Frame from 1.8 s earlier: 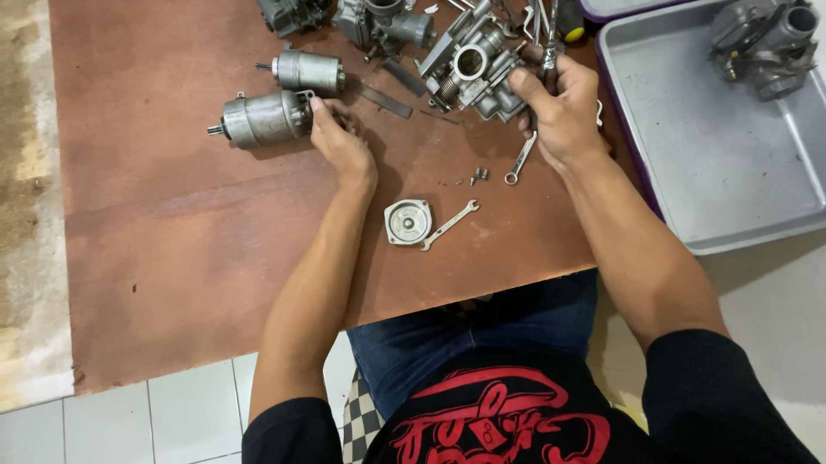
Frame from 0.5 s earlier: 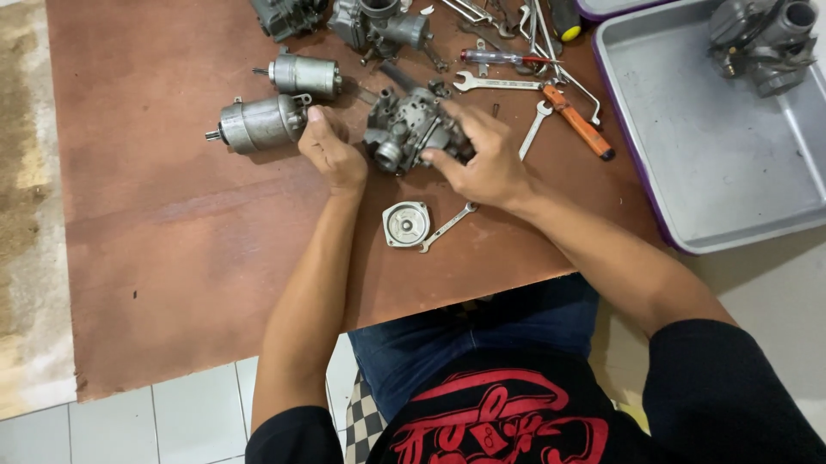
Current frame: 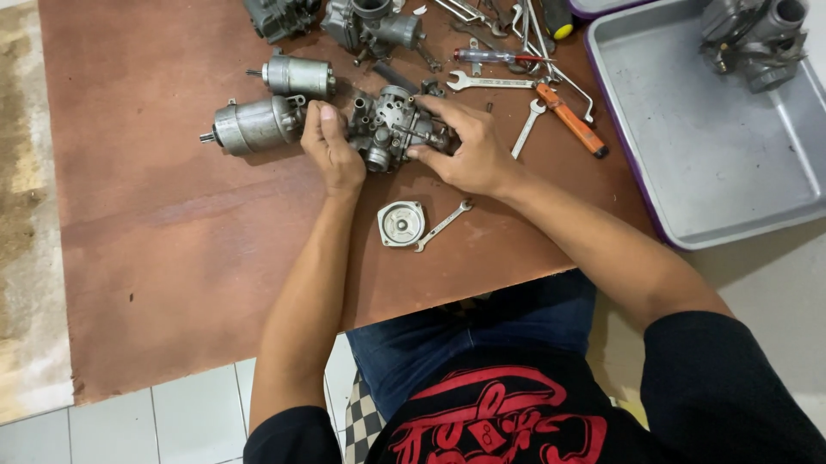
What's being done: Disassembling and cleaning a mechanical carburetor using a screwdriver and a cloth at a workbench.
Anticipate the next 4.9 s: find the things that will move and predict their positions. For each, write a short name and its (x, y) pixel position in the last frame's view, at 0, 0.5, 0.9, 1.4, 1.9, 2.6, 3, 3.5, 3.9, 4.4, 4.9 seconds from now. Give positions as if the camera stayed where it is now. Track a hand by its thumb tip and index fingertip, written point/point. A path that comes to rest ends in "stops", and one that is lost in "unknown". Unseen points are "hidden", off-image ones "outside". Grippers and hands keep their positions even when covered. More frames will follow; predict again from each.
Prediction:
dark-handled screwdriver: (441, 129) (468, 114) (520, 81) (507, 94) (499, 100) (493, 106) (494, 107) (496, 105) (500, 102) (507, 57) (490, 63)
left hand: (324, 107)/(345, 128) (346, 105)/(358, 128) (343, 106)/(354, 126) (324, 108)/(350, 124) (320, 107)/(349, 120) (324, 107)/(355, 121) (322, 107)/(354, 121) (322, 106)/(354, 120) (321, 107)/(354, 121) (318, 90)/(355, 112) (313, 80)/(349, 98)
right hand: (408, 152)/(415, 100) (444, 125)/(444, 112) (495, 92)/(493, 94) (485, 106)/(481, 101) (477, 117)/(479, 113) (483, 116)/(482, 109) (483, 118)/(483, 108) (485, 116)/(483, 105) (488, 113)/(487, 102) (488, 92)/(496, 86) (484, 108)/(485, 95)

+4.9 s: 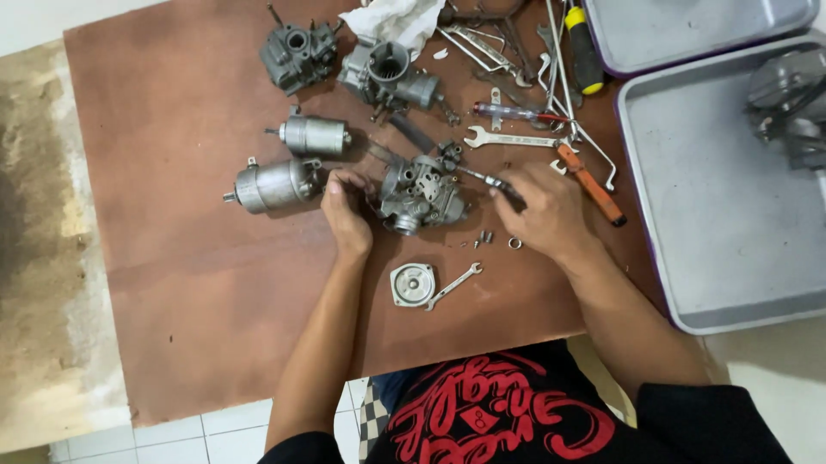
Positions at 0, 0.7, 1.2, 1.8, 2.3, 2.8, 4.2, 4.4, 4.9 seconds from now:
dark-handled screwdriver: (503, 189) (483, 187) (486, 197) (490, 212) stops
small dark metal carburetor cover: (449, 155) (449, 155) (449, 155) (449, 155) (449, 155) (469, 140) (341, 246) (352, 258) (338, 232)
left hand: (327, 181)/(362, 186) (327, 190)/(359, 196) (334, 191)/(366, 197) (341, 195)/(371, 199) (350, 199)/(372, 198) (351, 202)/(374, 201) (298, 177)/(332, 164) (277, 174)/(317, 158) (278, 177)/(340, 156)
right hand: (500, 189)/(502, 178) (471, 207)/(479, 182) (451, 229)/(459, 182) (481, 228)/(488, 210) (479, 179)/(472, 146) (476, 159)/(469, 130) (347, 262)/(330, 260) (357, 277)/(338, 263) (342, 245)/(327, 238)

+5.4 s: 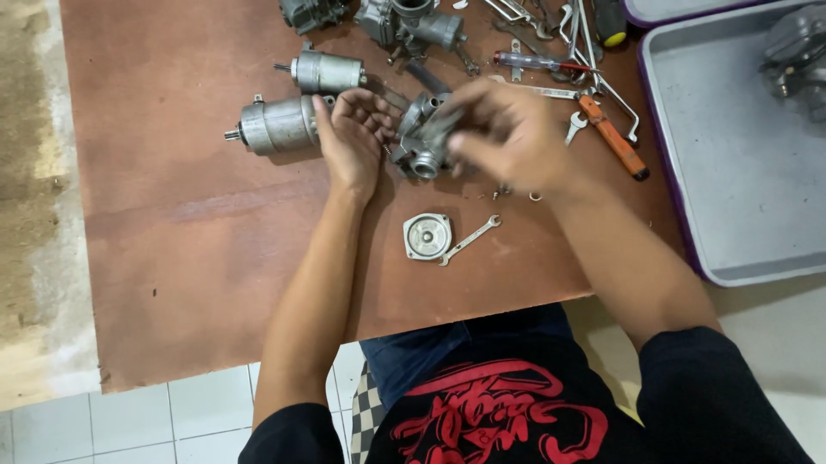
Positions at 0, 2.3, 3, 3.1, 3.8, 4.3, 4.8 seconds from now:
silver carburetor body: (423, 142) (423, 142) (423, 142) (472, 157) (473, 151) (467, 150) (462, 148)
small dark metal carburetor cover: (443, 129) hidden (528, 105) (550, 105) (557, 92) (522, 74) (524, 63)
white cloth: hidden outside (455, 123) (468, 113) (465, 142) (465, 129) (465, 134)
left hand: (310, 100)/(368, 95) (374, 118)/(385, 85) (452, 154)/(461, 115) (479, 164)/(467, 111) (457, 169)/(461, 120) (466, 150)/(443, 132) (463, 146)/(460, 124)
right hand: (453, 143)/(443, 111) outside (516, 128)/(502, 120) (532, 129)/(515, 119) (537, 115)/(525, 92) (519, 80)/(503, 66) (534, 59)/(518, 31)

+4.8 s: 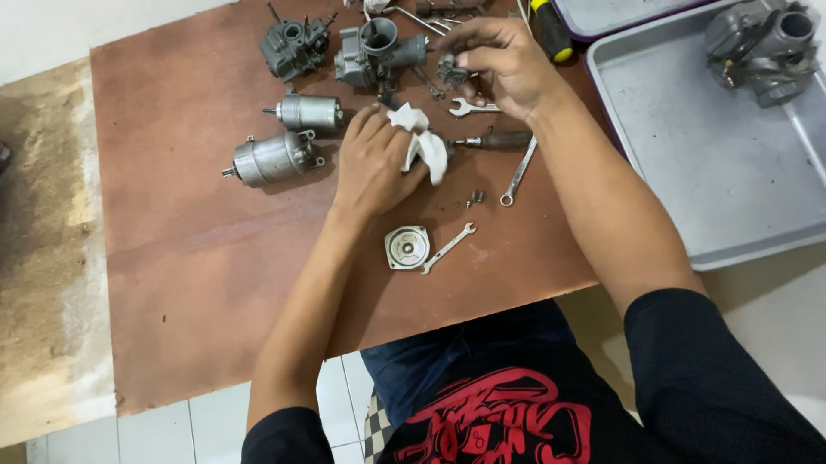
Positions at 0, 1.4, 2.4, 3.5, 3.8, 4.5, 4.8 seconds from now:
small dark metal carburetor cover: (452, 70) (404, 123) (408, 129) (408, 128) (400, 127) stops
white cloth: (421, 138) (342, 97) (359, 101) (385, 106) (393, 112) (386, 102) (386, 102)
left hand: (421, 148)/(414, 129) (357, 121)/(340, 94) (371, 138)/(359, 99) (381, 140)/(398, 119) (367, 142)/(398, 120) (373, 141)/(390, 111) (375, 141)/(391, 111)
right hand: (461, 66)/(442, 45) (425, 128)/(403, 109) (425, 125)/(404, 112) (427, 127)/(401, 111) (439, 109)/(414, 88) (492, 201)/(495, 187) (495, 194)/(500, 194)

